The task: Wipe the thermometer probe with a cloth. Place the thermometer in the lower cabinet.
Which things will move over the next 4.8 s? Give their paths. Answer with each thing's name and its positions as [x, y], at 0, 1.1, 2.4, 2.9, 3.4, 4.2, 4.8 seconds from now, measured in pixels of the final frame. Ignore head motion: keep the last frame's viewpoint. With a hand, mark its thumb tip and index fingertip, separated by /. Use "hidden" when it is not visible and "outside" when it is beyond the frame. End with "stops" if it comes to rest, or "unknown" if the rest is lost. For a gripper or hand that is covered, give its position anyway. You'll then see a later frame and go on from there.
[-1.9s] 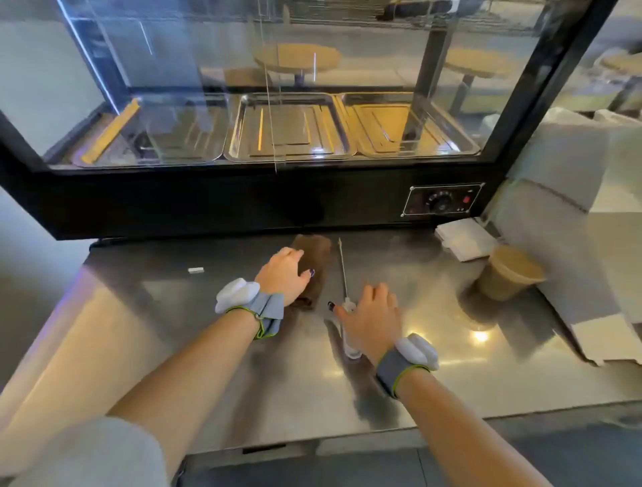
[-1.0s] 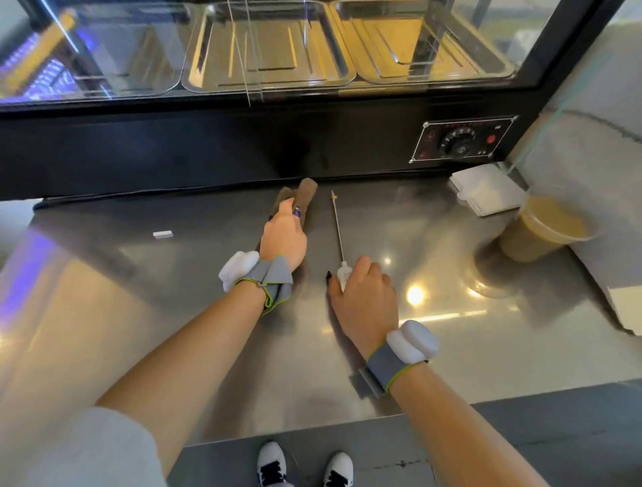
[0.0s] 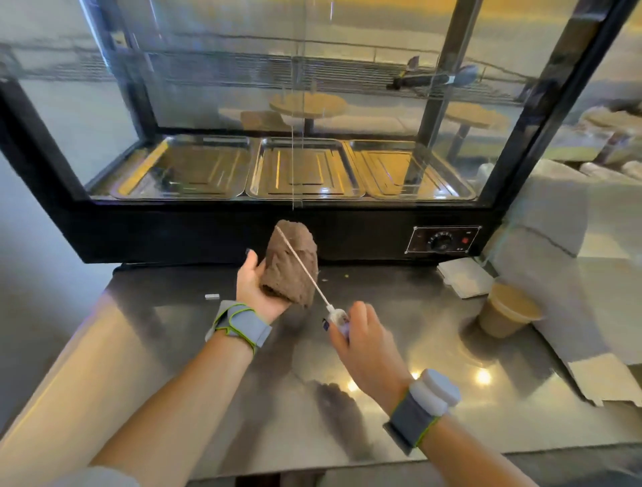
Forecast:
brown cloth: [291, 263] [239, 256] [278, 270] [253, 267] [232, 265] [291, 294] [294, 315]
white probe thermometer: [331, 308] [326, 329] [311, 310] [324, 307] [361, 313] [367, 310] [360, 314]
left hand: [255, 249]/[292, 241] [211, 252]/[235, 231] [243, 262]/[279, 251] unknown
right hand: [330, 318]/[342, 316] [330, 338]/[350, 340] [311, 319]/[332, 323] [324, 317]/[347, 314] [363, 323]/[386, 324] [367, 319]/[386, 322] [361, 322]/[378, 324]

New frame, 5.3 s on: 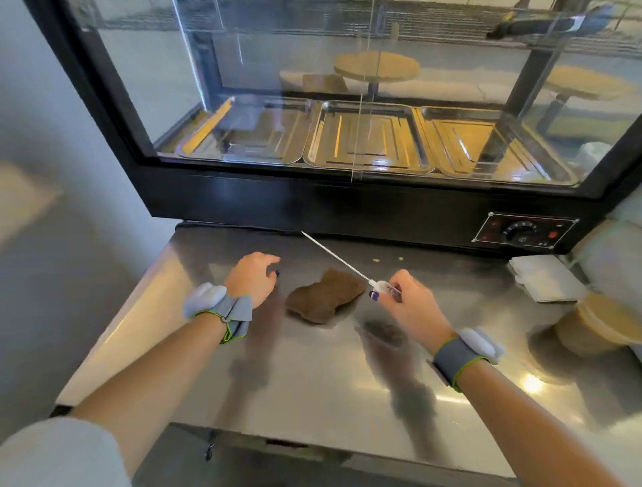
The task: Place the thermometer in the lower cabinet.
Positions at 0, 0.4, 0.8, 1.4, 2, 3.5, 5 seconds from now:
white probe thermometer: [370, 282] [359, 273] [360, 269] [360, 275] [368, 283] [373, 294] [258, 452]
small white probe cap: [262, 262] [263, 262] [268, 252] [277, 231] [280, 232] [289, 268] [145, 429]
left hand: [273, 269]/[277, 255] [256, 256]/[264, 248] [255, 255]/[258, 254] [272, 233]/[277, 221] [270, 231]/[275, 222] [287, 266]/[287, 266] [143, 433]/[148, 427]
right hand: [372, 291]/[392, 294] [365, 282]/[376, 280] [363, 279]/[376, 276] [366, 285]/[381, 285] [377, 294]/[394, 295] [380, 304]/[390, 297] [286, 479]/[298, 437]

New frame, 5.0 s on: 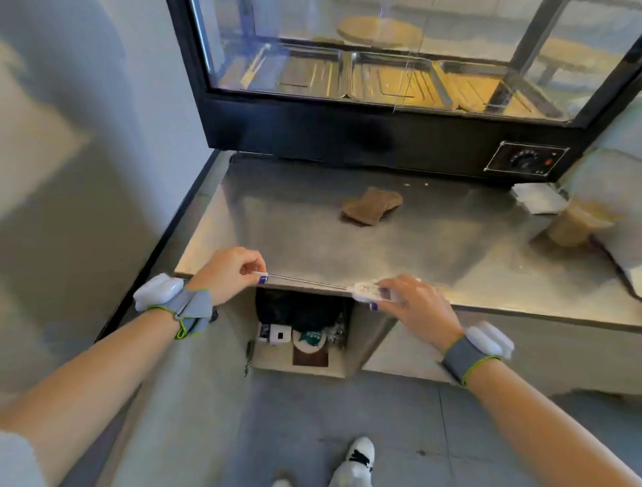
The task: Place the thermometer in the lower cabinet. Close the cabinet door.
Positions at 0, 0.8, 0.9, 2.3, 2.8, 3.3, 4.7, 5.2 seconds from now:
white probe thermometer: [347, 289] [319, 352] [317, 359] [308, 358] [308, 360] hidden hidden hidden
small white probe cap: [263, 275] [260, 346] [265, 355] [276, 356] [276, 356] hidden hidden hidden
light wooden cabinet door: [189, 397] [189, 397] [189, 397] [189, 397] [189, 397] [189, 397] [277, 340] [280, 335]
left hand: [263, 277]/[264, 275] [256, 349]/[259, 344] [263, 360]/[263, 355] [274, 365]/[270, 347] [278, 382]/[279, 366] [90, 435]/[101, 406] [343, 380]/[351, 366] [319, 334]/[329, 320]
right hand: [372, 301]/[374, 281] [343, 362]/[341, 347] [339, 364]/[338, 349] [320, 361]/[322, 350] [325, 370]/[329, 362] [173, 380]/[172, 359] [401, 364]/[397, 346] [388, 334]/[385, 333]

